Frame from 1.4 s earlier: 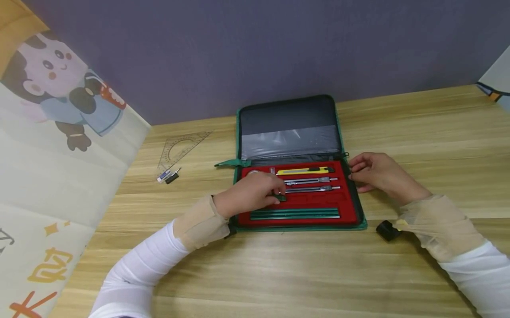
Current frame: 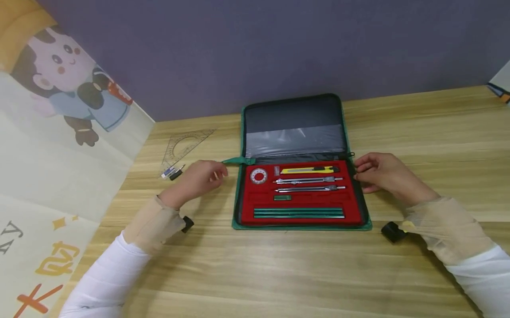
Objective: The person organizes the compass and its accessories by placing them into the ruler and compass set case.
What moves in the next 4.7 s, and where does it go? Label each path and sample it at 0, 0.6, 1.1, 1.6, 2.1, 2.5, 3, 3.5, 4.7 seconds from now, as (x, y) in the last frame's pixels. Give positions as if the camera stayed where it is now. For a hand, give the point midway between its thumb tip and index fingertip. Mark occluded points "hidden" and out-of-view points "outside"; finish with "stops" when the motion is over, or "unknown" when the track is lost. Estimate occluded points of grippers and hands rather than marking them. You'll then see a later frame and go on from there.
small black lead case: (175, 175) (175, 175) (179, 172) (184, 170) (209, 167) (231, 175) (262, 185) (287, 190) (306, 196)
left hand: (224, 179) (178, 172) (176, 173) (183, 171) (210, 168) (235, 175) (267, 186) (295, 193) (312, 199)

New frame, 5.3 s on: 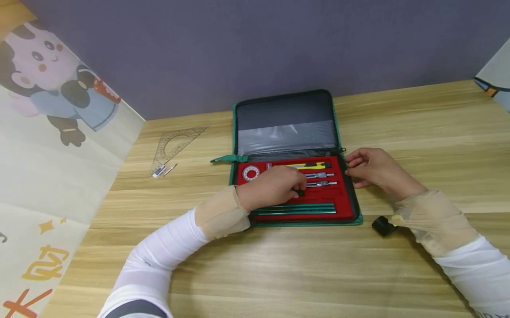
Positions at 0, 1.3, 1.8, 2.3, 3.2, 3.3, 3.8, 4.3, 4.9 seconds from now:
white and blue eraser: (159, 171) (159, 171) (159, 170) (159, 170) (161, 168) (161, 168) (170, 159) (197, 159) (228, 171)
left hand: (304, 195) (229, 174) (180, 165) (160, 168) (162, 169) (163, 169) (174, 162) (200, 161) (232, 172)

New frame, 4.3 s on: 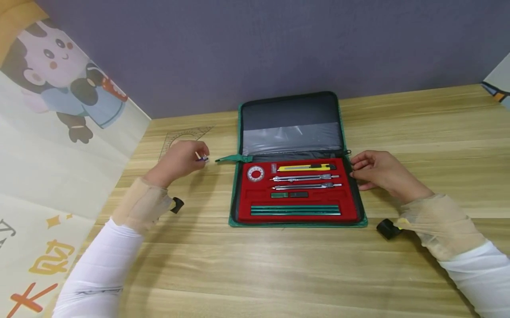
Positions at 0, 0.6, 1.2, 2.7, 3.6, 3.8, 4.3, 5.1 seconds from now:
white and blue eraser: (202, 158) (233, 170) (251, 181) (256, 193) stops
left hand: (206, 160) (237, 171) (257, 183) (259, 193) (185, 161) (179, 164) (175, 167) (181, 167)

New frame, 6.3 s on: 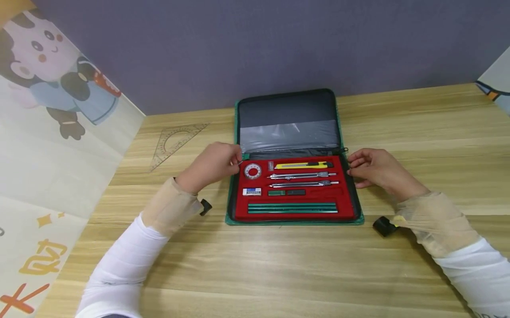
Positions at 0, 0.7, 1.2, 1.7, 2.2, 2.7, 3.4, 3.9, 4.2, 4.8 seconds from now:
small metal compass pin: (241, 163) (275, 175) (307, 184) (327, 189) (331, 193) (332, 193) (326, 192) stops
left hand: (237, 164) (271, 176) (305, 189) (324, 192) (329, 193) (332, 190) (277, 162) (197, 139) (174, 143) (169, 148)

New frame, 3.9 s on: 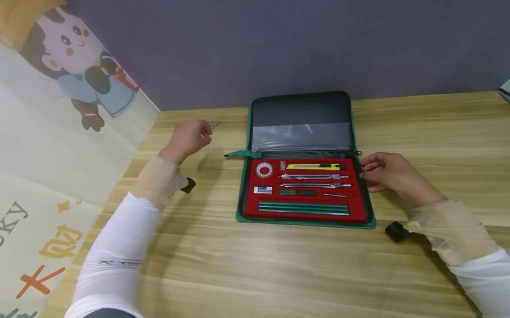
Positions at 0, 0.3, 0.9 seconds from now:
clear triangle ruler: (209, 126) (209, 126) (194, 132)
left hand: (210, 136) (187, 140) (182, 144)

